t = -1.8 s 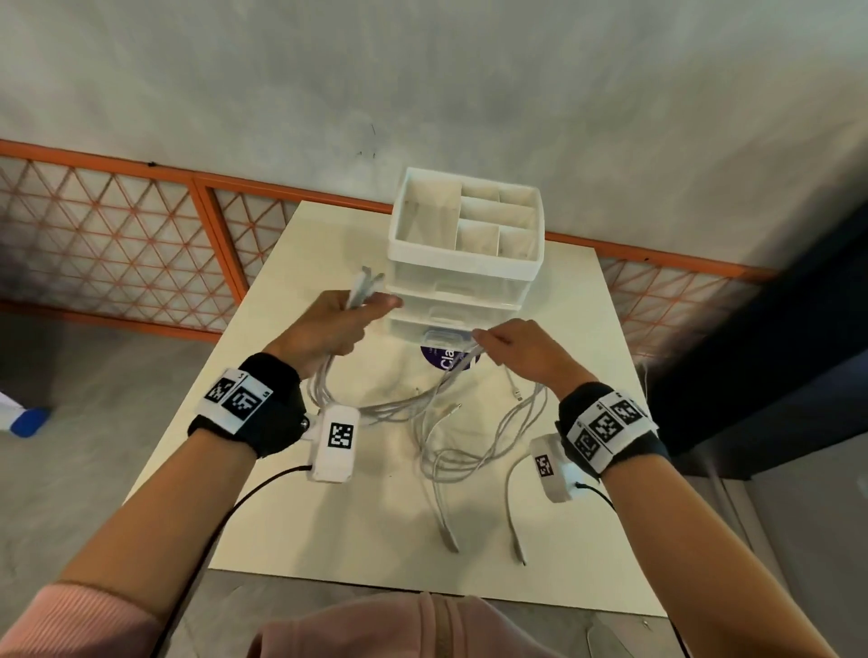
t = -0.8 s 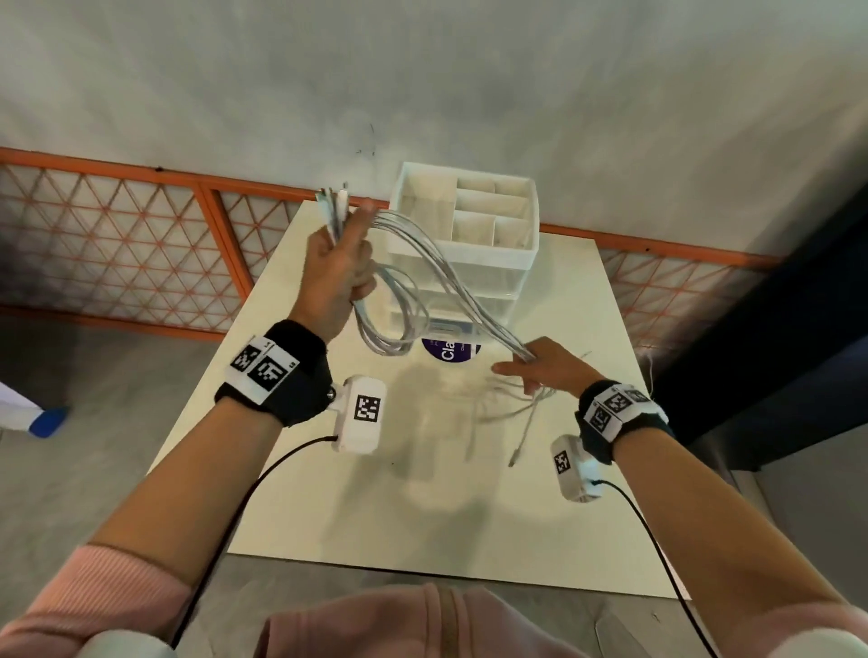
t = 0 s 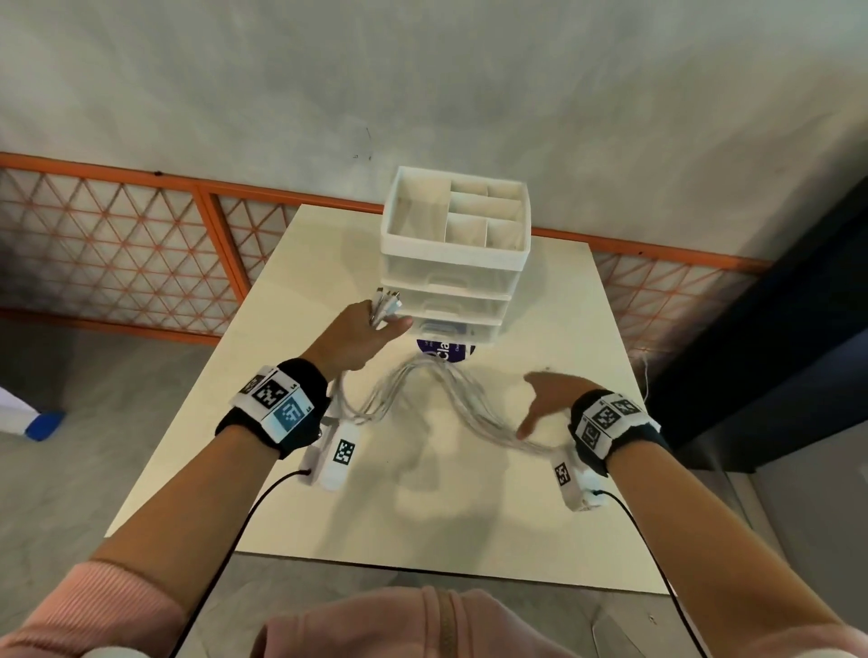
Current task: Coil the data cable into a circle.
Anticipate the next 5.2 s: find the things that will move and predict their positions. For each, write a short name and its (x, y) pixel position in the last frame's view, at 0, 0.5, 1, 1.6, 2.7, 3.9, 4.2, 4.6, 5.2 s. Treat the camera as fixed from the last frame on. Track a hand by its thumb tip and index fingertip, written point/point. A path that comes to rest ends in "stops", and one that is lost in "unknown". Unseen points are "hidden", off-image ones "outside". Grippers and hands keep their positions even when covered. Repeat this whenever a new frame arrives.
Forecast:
bundle of white data cables: (427, 369) (409, 342) (427, 369) (462, 358) (441, 345) (390, 308) (397, 311) (396, 308) (419, 308)
left hand: (412, 317)/(394, 328) (369, 234)/(368, 271) (394, 338)/(397, 349) (441, 292)/(444, 338) (453, 291)/(458, 317) (366, 231)/(382, 259) (406, 242)/(410, 271) (403, 227)/(408, 258) (433, 253)/(432, 286)
right hand: (518, 437)/(526, 379) (402, 374)/(416, 389) (397, 314)/(417, 346) (463, 265)/(494, 285) (446, 286)/(426, 324) (450, 321)/(444, 344) (438, 316)/(442, 313) (438, 323)/(433, 332) (431, 304)/(452, 291)

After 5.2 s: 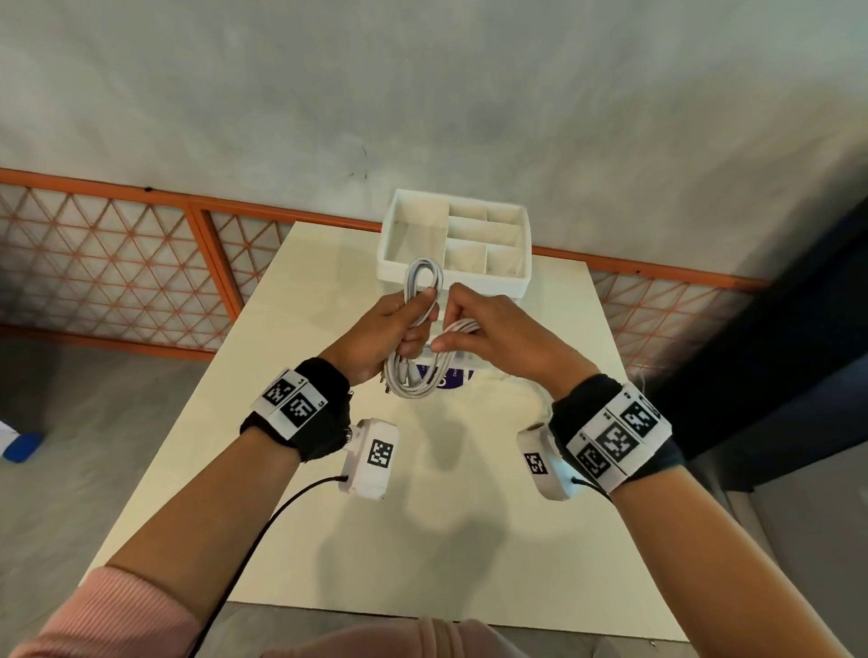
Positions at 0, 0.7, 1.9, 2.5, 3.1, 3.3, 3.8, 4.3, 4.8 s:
bundle of white data cables: (418, 346) (420, 366) (443, 392) (421, 350) (418, 358) (412, 355) (369, 322) (357, 311) (353, 328)
left hand: (433, 287)/(432, 323) (444, 313)/(448, 359) (483, 351)/(463, 407) (434, 316)/(432, 353) (439, 328)/(435, 368) (437, 327)/(441, 359) (376, 289)/(390, 315) (385, 286)/(381, 318) (345, 271)/(340, 299)
right hand: (430, 342)/(453, 327) (417, 355)/(439, 321) (458, 315)/(475, 305) (468, 313)/(470, 360) (436, 309)/(403, 339) (443, 309)/(395, 359) (394, 344)/(372, 324) (382, 370)/(366, 332) (408, 385)/(384, 340)

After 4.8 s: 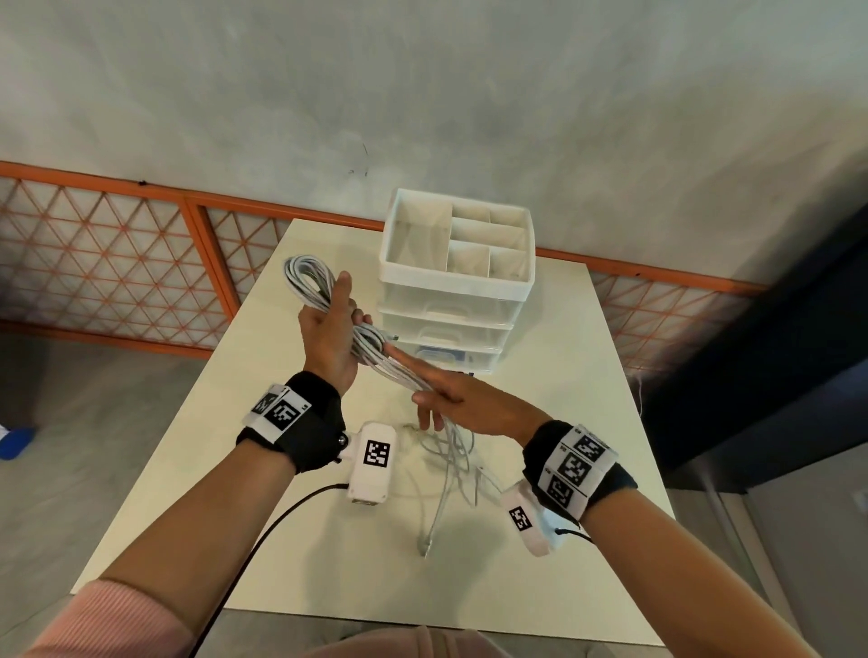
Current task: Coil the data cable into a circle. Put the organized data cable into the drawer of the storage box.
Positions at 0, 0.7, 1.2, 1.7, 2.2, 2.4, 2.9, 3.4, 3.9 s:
bundle of white data cables: (355, 332) (404, 334) (418, 355) (400, 359) (415, 378) (424, 391) (430, 401) (427, 389) (425, 348)
left hand: (348, 274)/(343, 302) (429, 305)/(438, 324) (455, 331)/(454, 374) (436, 343)/(422, 370) (441, 331)/(435, 384) (453, 365)/(444, 400) (441, 345)/(443, 417) (456, 371)/(444, 399) (448, 323)/(443, 358)
right hand: (411, 391)/(387, 344) (421, 361)/(436, 322) (417, 388)/(446, 309) (448, 382)/(460, 372) (435, 337)/(458, 369) (428, 344)/(448, 371) (426, 341)/(446, 326) (440, 312)/(473, 316) (473, 296)/(457, 339)

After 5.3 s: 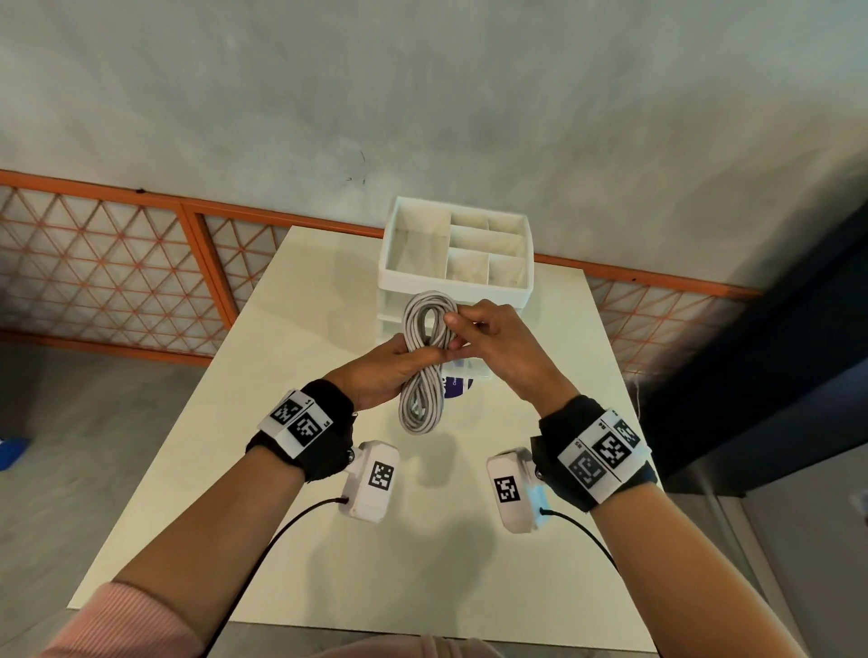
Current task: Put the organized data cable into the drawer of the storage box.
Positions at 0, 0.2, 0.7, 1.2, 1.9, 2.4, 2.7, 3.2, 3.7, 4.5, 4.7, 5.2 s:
bundle of white data cables: (426, 361) (425, 365) (428, 338) (432, 344) (432, 344) (427, 362) (431, 380) (438, 384) (454, 395) (519, 406) (518, 370) (430, 342)
clear plastic drawer: (473, 361) (473, 361) (473, 361) (473, 361) (473, 361) (473, 361) (473, 361) (473, 361) (473, 361) (454, 340) (450, 356) (434, 362)
left hand: (455, 354)/(472, 339) (460, 357)/(473, 347) (457, 331)/(456, 347) (464, 342)/(463, 341) (463, 334)/(457, 336) (413, 282)/(421, 302) (419, 285)/(417, 322) (440, 294)/(435, 332) (439, 321)/(440, 345) (438, 334)/(451, 352) (433, 354)/(447, 372) (430, 368)/(446, 382)
right hand: (445, 314)/(439, 326) (447, 321)/(438, 328) (427, 356)/(407, 374) (408, 408)/(405, 371) (416, 403)/(423, 383) (426, 426)/(433, 417) (435, 432)/(445, 425) (419, 430)/(440, 427) (437, 399)/(456, 426) (506, 408)/(520, 436) (507, 378)/(525, 404) (420, 355)/(426, 357)

